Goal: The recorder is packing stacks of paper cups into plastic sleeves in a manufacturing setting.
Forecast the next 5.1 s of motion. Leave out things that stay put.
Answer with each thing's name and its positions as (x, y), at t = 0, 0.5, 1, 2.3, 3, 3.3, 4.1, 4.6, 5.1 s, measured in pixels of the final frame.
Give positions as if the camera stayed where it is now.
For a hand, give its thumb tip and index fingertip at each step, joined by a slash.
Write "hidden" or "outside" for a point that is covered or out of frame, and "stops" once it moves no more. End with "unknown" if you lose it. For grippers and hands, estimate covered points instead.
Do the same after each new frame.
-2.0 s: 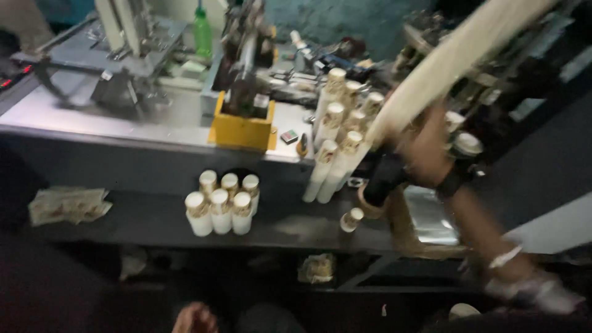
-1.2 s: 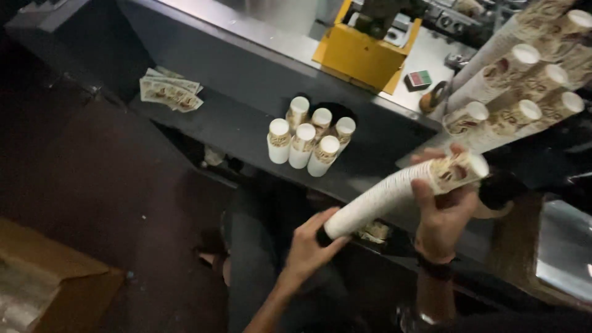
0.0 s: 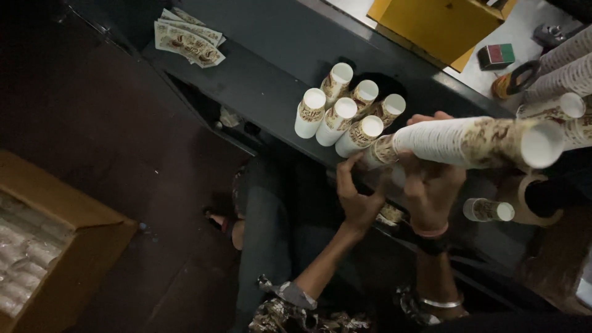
long stack of paper cups: (472, 142) (513, 143) (509, 219) (450, 152) (456, 193) outside hidden hidden hidden
long stack of paper cups: (569, 137) (569, 137) (569, 137) (569, 137) (569, 137) (569, 137) (541, 191) (575, 192) (491, 205)
short stack of paper cups: (379, 153) (391, 152) (407, 133) stops
short stack of paper cups: hidden hidden hidden (412, 166) (435, 147) stops
short stack of paper cups: hidden hidden hidden hidden hidden hidden hidden (441, 177) (407, 170)
left hand: (389, 172)/(361, 154) (390, 179)/(370, 157) (402, 182)/(380, 146) (426, 173)/(411, 148) (415, 192)/(409, 167) (413, 193)/(409, 168) (457, 204)/(450, 174) (452, 187)/(430, 167) (409, 185)/(390, 165)
right hand: (400, 147)/(439, 118) (451, 157)/(471, 129) (486, 203)/(532, 211) (427, 159)/(466, 135) (442, 196)/(464, 191) outside (469, 197)/(503, 171) (501, 179)/(571, 162) (461, 210)/(494, 201)

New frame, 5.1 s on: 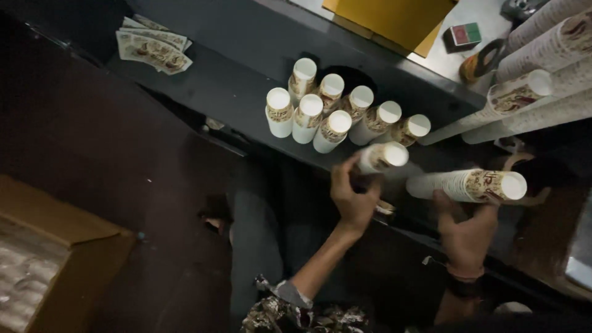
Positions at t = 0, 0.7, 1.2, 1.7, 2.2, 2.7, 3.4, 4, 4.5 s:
long stack of paper cups: (467, 185) (395, 160) (477, 172) (437, 151) stops
short stack of paper cups: (382, 157) (356, 140) stops
bunch of clear plastic sleeves: hidden hidden hidden hidden outside outside (333, 233) (296, 239) (262, 219)
left hand: (384, 173)/(362, 155) (382, 178)/(362, 159) (377, 180)/(352, 163) (335, 214)/(332, 202) (314, 212)/(311, 204) (314, 212)/(312, 203) (341, 262)/(332, 222) (305, 262)/(306, 245) (209, 223)/(209, 209)
right hand: (437, 193)/(470, 180) (379, 176)/(399, 143) (437, 167)/(491, 155) (447, 179)/(467, 162) (590, 234)/outside outside (349, 218)/(342, 212) (305, 225)/(303, 220) (311, 229)/(315, 226)

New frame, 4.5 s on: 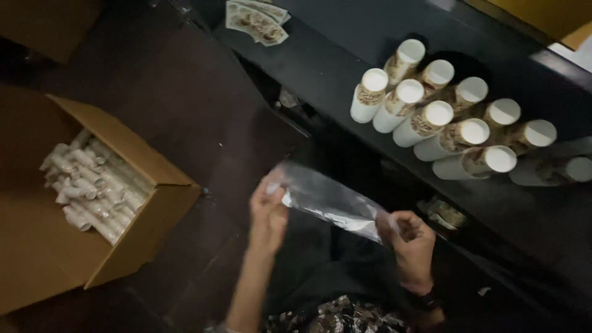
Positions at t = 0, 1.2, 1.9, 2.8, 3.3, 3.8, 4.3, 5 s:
short stack of paper cups: (475, 163) (475, 163) (475, 163) (475, 163) (445, 175) (338, 268) (331, 258) hidden
bunch of clear plastic sleeves: (328, 201) (310, 227) (322, 212) (377, 212) (394, 193) (333, 231) (315, 227) (300, 226)
clear plastic sleeve: hidden (375, 213) (333, 245) (402, 262) (445, 173) (343, 264) (330, 257) hidden
left hand: (278, 193)/(279, 179) (312, 216)/(310, 224) (345, 226)/(352, 229) (405, 238)/(402, 241) (422, 172)/(420, 171) (355, 244)/(355, 243) (327, 242)/(333, 227) (270, 202)/(302, 196)
right hand: (376, 222)/(381, 221) (443, 206)/(418, 213) (391, 212)/(382, 233) (438, 245)/(431, 245) (462, 180)/(475, 171) unknown

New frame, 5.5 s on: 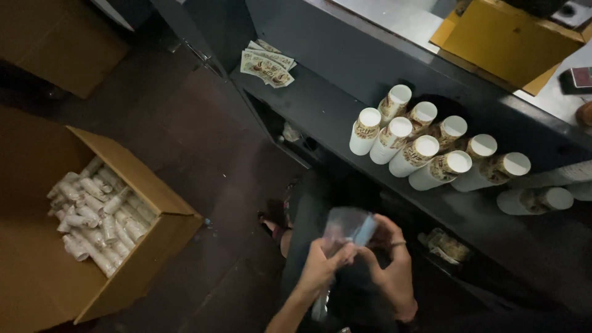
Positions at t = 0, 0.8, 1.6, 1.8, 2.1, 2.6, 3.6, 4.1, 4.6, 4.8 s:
short stack of paper cups: (440, 170) (440, 170) (440, 170) (440, 170) (440, 170) (448, 183) (375, 268) (322, 269) (337, 274) (350, 263)
bunch of clear plastic sleeves: (338, 252) (343, 241) (349, 246) (341, 239) (360, 302) (419, 191) (371, 227) (329, 224) (316, 250) (327, 246)
clear plastic sleeve: hidden (381, 247) (368, 258) (357, 257) (371, 312) (453, 194) (371, 274) (322, 270) (334, 273) (344, 265)
left hand: (349, 244)/(345, 243) (363, 240)/(367, 235) (364, 248)/(366, 255) (364, 253)/(362, 260) (359, 308)/(363, 296) (449, 184)/(450, 184) (368, 242)/(385, 242) (341, 237)/(349, 236) (327, 260)/(334, 254) (338, 267)/(346, 252)
right hand: (360, 245)/(375, 218) (418, 231)/(405, 221) (396, 239)/(386, 246) (390, 250)/(383, 264) (374, 307)/(367, 293) (492, 177)/(492, 173) (402, 261)/(400, 245) (378, 249)/(362, 243) (352, 242)/(351, 238) (368, 227)/(370, 220)

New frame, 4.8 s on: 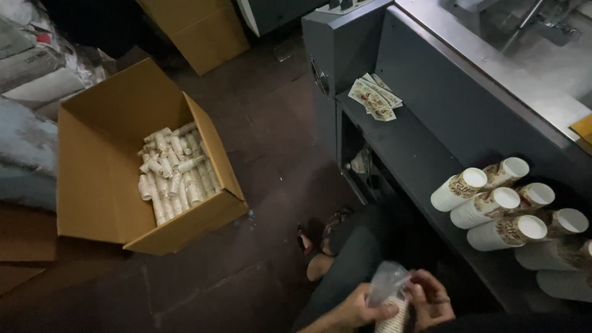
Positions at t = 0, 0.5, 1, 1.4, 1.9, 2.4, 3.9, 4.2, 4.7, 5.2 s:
short stack of paper cups: (392, 314) (306, 274) hidden hidden hidden hidden hidden hidden hidden hidden
short stack of paper cups: (506, 232) (506, 232) (506, 232) (506, 232) (506, 232) (506, 232) (427, 307) outside outside (159, 169)
bunch of clear plastic sleeves: (384, 285) (270, 271) (379, 292) (379, 294) (375, 294) (373, 297) (404, 280) (393, 305) (369, 296) (234, 264)
clear plastic sleeve: (392, 312) (308, 277) hidden hidden hidden hidden hidden hidden hidden hidden
clear plastic sleeve: hidden hidden hidden (401, 311) (401, 317) (395, 328) (418, 310) outside outside (159, 169)
left hand: (391, 310)/(400, 301) (282, 254)/(293, 252) (364, 298)/(368, 257) (389, 304)/(386, 309) (398, 304)/(403, 303) (387, 305)/(387, 311) (425, 288)/(430, 287) (407, 329)/(406, 329) (385, 314)/(390, 308) (225, 233)/(238, 220)
right hand: (428, 287)/(433, 281) (386, 292)/(383, 284) (373, 299)/(373, 291) (413, 309)/(405, 310) (423, 311)/(405, 303) (432, 314)/(416, 325) (455, 306)/(456, 298) outside (385, 312)/(381, 302) (403, 290)/(398, 283)

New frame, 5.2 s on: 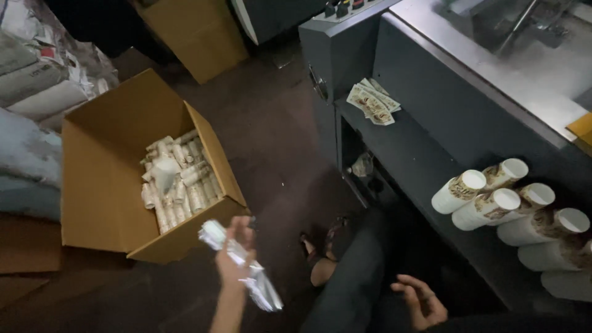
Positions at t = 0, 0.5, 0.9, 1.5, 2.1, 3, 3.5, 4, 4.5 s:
short stack of paper cups: (486, 209) (486, 209) (486, 209) (486, 209) (486, 209) (473, 236) (389, 303) outside (291, 262)
bunch of clear plastic sleeves: (240, 265) (385, 297) (372, 286) (373, 291) (384, 312) (430, 255) (403, 274) (363, 309) (261, 262)
clear plastic sleeve: hidden hidden (405, 318) (358, 318) outside (466, 243) (384, 304) outside (292, 266)
left hand: (230, 234)/(243, 222) (392, 304)/(392, 282) (386, 287)/(389, 301) (389, 297)/(393, 296) (398, 330)/(400, 332) (451, 227)/(454, 229) (419, 279)/(423, 278) (384, 315)/(385, 311) (270, 254)/(278, 259)
right hand: (408, 287)/(403, 281) (393, 297)/(394, 307) (420, 305)/(414, 317) (427, 298)/(417, 310) outside (504, 233)/(509, 226) (426, 296)/(420, 288) (420, 288)/(402, 291) (400, 291)/(405, 273)

